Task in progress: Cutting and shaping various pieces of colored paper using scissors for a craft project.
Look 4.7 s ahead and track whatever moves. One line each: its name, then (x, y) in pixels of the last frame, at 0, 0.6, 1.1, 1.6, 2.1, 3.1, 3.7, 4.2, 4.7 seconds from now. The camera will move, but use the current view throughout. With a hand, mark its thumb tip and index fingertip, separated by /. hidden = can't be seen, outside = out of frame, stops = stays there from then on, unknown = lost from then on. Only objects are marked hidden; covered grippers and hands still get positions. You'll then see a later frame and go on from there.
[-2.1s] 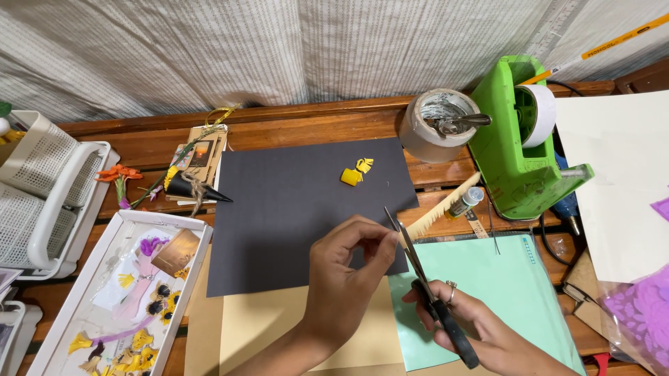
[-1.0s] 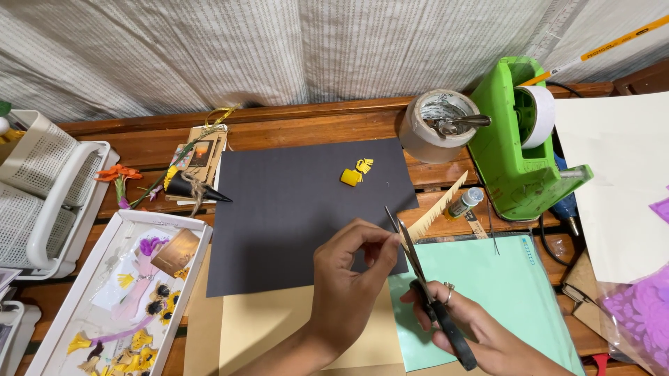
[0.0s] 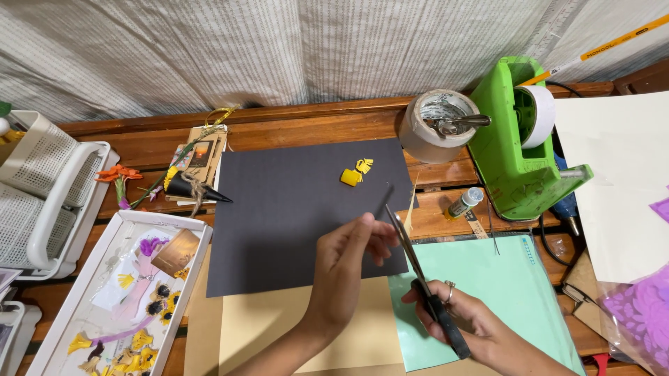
black-handled scissors: (422, 283) (412, 294) (411, 293) (422, 310) (407, 298) (402, 326) (412, 335) (480, 285) (478, 288)
fringed tan paper strip: (412, 207) (431, 214) (420, 217) (383, 220) (358, 198) (373, 226) (375, 259) stops
left hand: (366, 216)/(396, 241) (340, 205)/(415, 226) (348, 209)/(413, 225) (399, 231)/(405, 238) (369, 203)/(385, 217) (379, 245)/(369, 226) (364, 233)/(349, 251) (346, 153)/(340, 172) (264, 275)/(260, 244)
right hand: (429, 324)/(406, 302) (420, 334)/(398, 315) (420, 333)/(399, 316) (426, 346)/(417, 331) (441, 314)/(434, 294) (438, 325)/(419, 304) (442, 336)/(425, 313) (490, 323)/(460, 318) (488, 325)/(466, 308)

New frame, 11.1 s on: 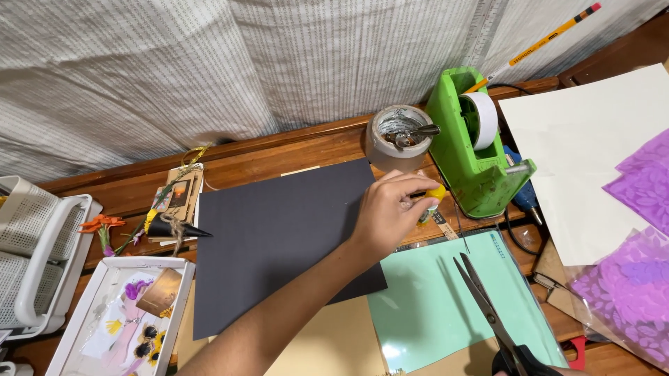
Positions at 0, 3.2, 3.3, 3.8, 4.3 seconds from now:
black paper sheet: (284, 242) (278, 214) (277, 216) (293, 228) (280, 206)
left hand: (438, 200)/(440, 187) (308, 235)/(315, 233) (311, 240)/(309, 228) (339, 275)/(335, 260) (334, 262)/(332, 258)

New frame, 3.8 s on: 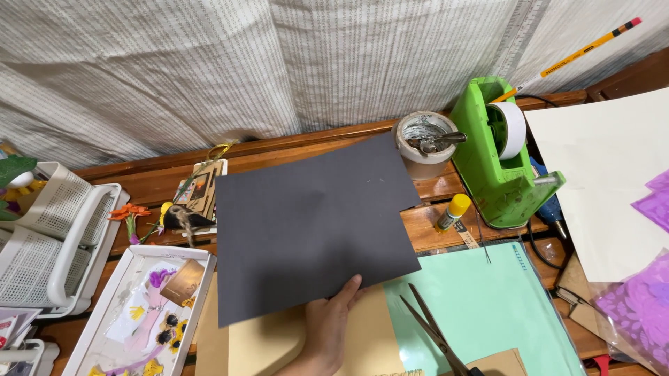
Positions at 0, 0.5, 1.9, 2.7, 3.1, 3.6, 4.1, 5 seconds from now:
black-handled scissors: hidden (447, 331) (425, 310) (422, 304) (422, 303) (422, 303) (422, 304) (416, 291)
black paper sheet: (314, 228) (302, 205) (315, 208) (321, 207) stops
left hand: (356, 277)/(351, 262) (351, 264)/(349, 260) (352, 265)/(343, 265) (353, 266)/(344, 258) stops

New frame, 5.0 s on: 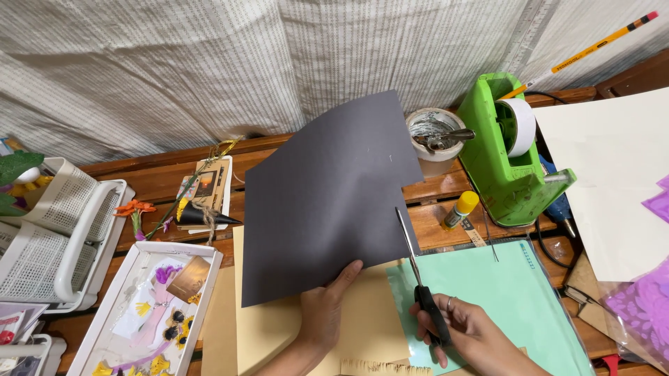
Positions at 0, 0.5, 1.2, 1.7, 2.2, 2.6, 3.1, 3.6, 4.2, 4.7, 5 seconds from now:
black-handled scissors: (421, 287) (417, 275) (424, 270) (567, 225) (520, 181) (484, 178) (472, 174) (473, 176) (492, 185) (574, 239) (577, 280)
black paper sheet: (328, 203) (332, 202) (332, 202) (328, 211) (327, 211) (330, 210) (330, 210) (329, 210) (336, 218) (312, 218) (312, 218)
narrow black paper strip: hidden hidden hidden (408, 225) (410, 225) (412, 231) (410, 228) (412, 229) (421, 273) stops
left hand: (360, 264)/(348, 251) (362, 264)/(353, 258) (361, 265)/(353, 255) (358, 264)/(350, 251) (354, 264)/(343, 247) (355, 265)/(344, 245) (356, 265)/(344, 245) (356, 266)/(343, 245) (364, 269)/(354, 250) (358, 275)/(371, 280) (384, 275)/(417, 274)
right hand: (424, 318)/(415, 324) (417, 300)/(407, 308) (427, 297)/(415, 305) (592, 257)/(566, 241) (557, 197)/(546, 204) (514, 186)/(519, 199) (507, 173)/(507, 188) (507, 181)/(500, 196) (521, 200)/(537, 206) (606, 260)/(599, 261) (600, 335)/(556, 305)

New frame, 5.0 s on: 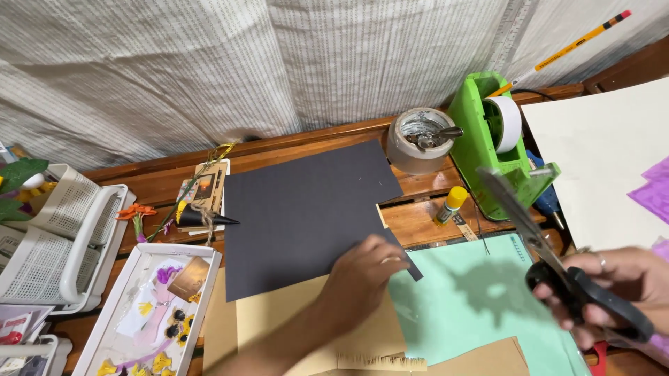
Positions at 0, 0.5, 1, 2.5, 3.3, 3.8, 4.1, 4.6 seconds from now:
black-handled scissors: (559, 272) (579, 283) (546, 278) (484, 265) (429, 295) (420, 300) stops
narrow black paper strip: (411, 266) (413, 268) (444, 264) (414, 286) (342, 260) (333, 276) (341, 276) (344, 274)
left hand: (377, 272)/(408, 270) (388, 248)/(398, 261) (443, 267)/(440, 261) (441, 321)/(445, 290) (389, 252)/(383, 270) (392, 264)/(386, 286) (394, 268)/(394, 275) (389, 267)/(391, 264)
right hand: (581, 323)/(540, 295) (566, 338)/(554, 246) (541, 330)/(521, 264) (458, 303)/(457, 259) (433, 348)/(402, 283) (418, 344)/(395, 283) (417, 342)/(399, 283) (411, 333)/(400, 282)

